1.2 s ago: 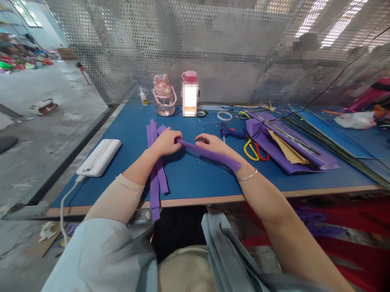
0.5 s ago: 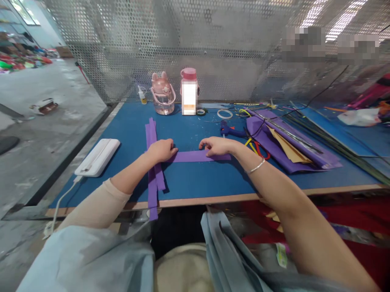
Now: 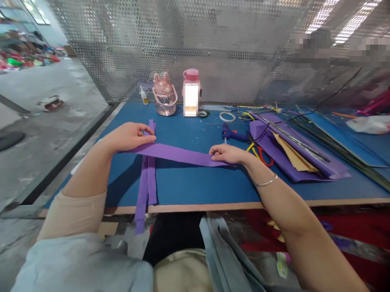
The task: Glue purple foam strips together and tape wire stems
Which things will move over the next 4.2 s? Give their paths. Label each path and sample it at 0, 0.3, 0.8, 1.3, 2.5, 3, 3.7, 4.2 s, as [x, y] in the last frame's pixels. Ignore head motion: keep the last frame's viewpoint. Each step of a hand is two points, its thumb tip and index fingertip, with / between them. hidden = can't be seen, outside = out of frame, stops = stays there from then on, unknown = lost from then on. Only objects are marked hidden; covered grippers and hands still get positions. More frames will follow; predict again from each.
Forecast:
purple foam strip: [180, 155] [180, 164] [168, 164] [169, 163] [176, 154] [169, 154] [176, 152] [176, 153]
left hand: [154, 139]/[151, 138] [162, 149]/[164, 145] [198, 170]/[194, 165] [198, 167]/[196, 165] [195, 159]/[194, 161] [194, 160]/[192, 160] [195, 160]/[196, 163] [194, 159]/[196, 164]
right hand: [211, 159]/[211, 158] [210, 163]/[211, 161] [229, 172]/[215, 160] [220, 166]/[219, 163] [219, 168]/[227, 176] [219, 167]/[228, 175] [216, 169]/[207, 169] [226, 173]/[219, 174]

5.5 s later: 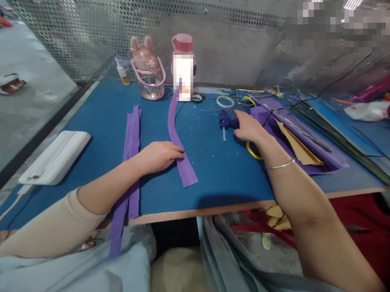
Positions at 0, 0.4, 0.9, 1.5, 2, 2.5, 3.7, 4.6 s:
purple foam strip: [172, 131] [173, 127] [173, 125] [180, 125] [187, 134] [190, 133] [194, 135] [198, 131]
blue hot glue gun: [229, 122] [228, 123] [217, 147] [208, 155] [212, 155] [209, 150] stops
left hand: [177, 156]/[184, 159] [173, 151]/[181, 151] [174, 156]/[179, 160] [175, 160]/[184, 161] [178, 168]/[186, 173] [177, 168]/[187, 166] [186, 166]/[186, 162] [186, 169]/[187, 169]
right hand: [235, 130]/[233, 111] [233, 129]/[230, 119] [222, 155]/[216, 156] [214, 162]/[207, 160] [219, 160]/[217, 160] [215, 155]/[211, 154] [216, 156]/[215, 156] [214, 154]/[207, 153]

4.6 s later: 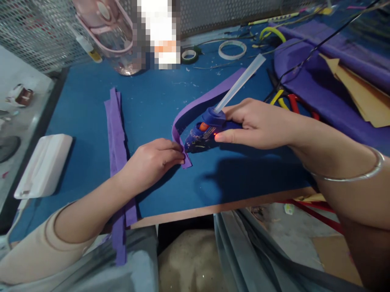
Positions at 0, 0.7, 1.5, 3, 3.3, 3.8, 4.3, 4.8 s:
purple foam strip: [191, 106] [194, 103] [191, 104] [164, 116] [166, 121] [168, 122] [169, 120] [156, 117]
blue hot glue gun: [206, 131] [198, 120] [200, 117] [201, 137] [203, 130] [199, 123] [200, 124] [221, 91]
left hand: [182, 160]/[184, 160] [181, 160]/[183, 161] [185, 160]/[185, 159] [170, 154]/[179, 145] [182, 161]/[180, 143] [182, 160]/[178, 157] [188, 167]/[185, 158] [180, 166]/[173, 145]
right hand: [215, 138]/[206, 135] [207, 128]/[198, 125] [208, 124]/[198, 122] [209, 141]/[203, 140] [209, 135]/[202, 134] [207, 129]/[198, 123] [207, 129]/[199, 124] [230, 102]/[227, 106]

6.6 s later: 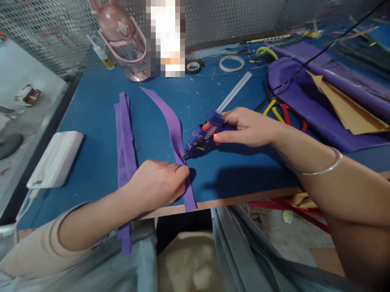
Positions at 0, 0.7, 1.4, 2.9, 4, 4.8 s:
purple foam strip: [177, 142] [176, 140] [178, 143] [182, 156] [187, 166] [185, 161]
blue hot glue gun: [205, 133] [199, 126] [200, 125] [198, 125] [200, 128] [199, 124]
left hand: [182, 176]/[178, 181] [183, 176]/[177, 177] [182, 175]/[183, 165] [184, 166]/[183, 160] [185, 169]/[185, 168] [187, 168]/[184, 158]
right hand: [212, 140]/[207, 140] [207, 132]/[196, 126] [206, 132]/[197, 127] [204, 132]/[195, 126] [207, 135]/[197, 131] [205, 131]/[197, 125]

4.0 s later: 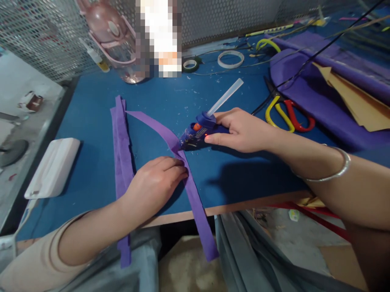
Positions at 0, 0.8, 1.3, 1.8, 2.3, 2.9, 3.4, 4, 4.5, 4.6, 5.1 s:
purple foam strip: [186, 170] [184, 165] [185, 165] [185, 167] [185, 170] [189, 184] [185, 193] [184, 192] [184, 193] [184, 193] [195, 205]
blue hot glue gun: [198, 131] [197, 127] [199, 126] [196, 124] [192, 119] [195, 124] [195, 125] [192, 121] [200, 112] [213, 96] [222, 78]
left hand: [184, 175]/[185, 173] [186, 173]/[183, 162] [185, 172]/[182, 162] [183, 165]/[181, 162] [182, 164]/[177, 159] [182, 162]/[182, 161] [181, 163]/[177, 159] [180, 161]/[176, 152] [179, 155]/[177, 147] [185, 170]/[178, 149] [191, 207]/[194, 174]
right hand: [206, 139]/[196, 134] [204, 134]/[195, 127] [205, 134]/[197, 129] [202, 130]/[193, 125] [199, 126]/[189, 118] [202, 131]/[194, 127] [202, 133]/[191, 127] [198, 129]/[188, 121] [206, 123]/[202, 119] [215, 107]/[214, 108] [227, 90]/[227, 93]

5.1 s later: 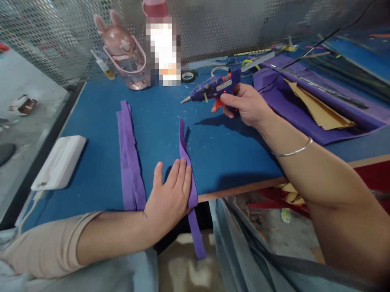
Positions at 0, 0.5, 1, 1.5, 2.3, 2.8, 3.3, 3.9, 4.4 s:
purple foam strip: [193, 195] [197, 198] [197, 191] [196, 190] [196, 190] [195, 188] [197, 190] [194, 184] [195, 185]
blue hot glue gun: [214, 88] [224, 90] [210, 121] [197, 135] [188, 129] [184, 126] [186, 125] [186, 122] [214, 104]
left hand: [189, 197]/[191, 167] [204, 203]/[196, 171] [189, 177]/[183, 175] [190, 177]/[183, 175] [190, 177]/[182, 168] [190, 174]/[179, 146] [191, 173]/[178, 148] [184, 161]/[180, 148] [177, 149]/[176, 151]
right hand: [218, 96]/[218, 99] [232, 100]/[228, 107] [217, 129]/[211, 126] [204, 140]/[196, 139] [194, 135]/[185, 129] [190, 132]/[182, 126] [190, 131]/[182, 125] [189, 128]/[182, 122] [220, 108]/[216, 97]

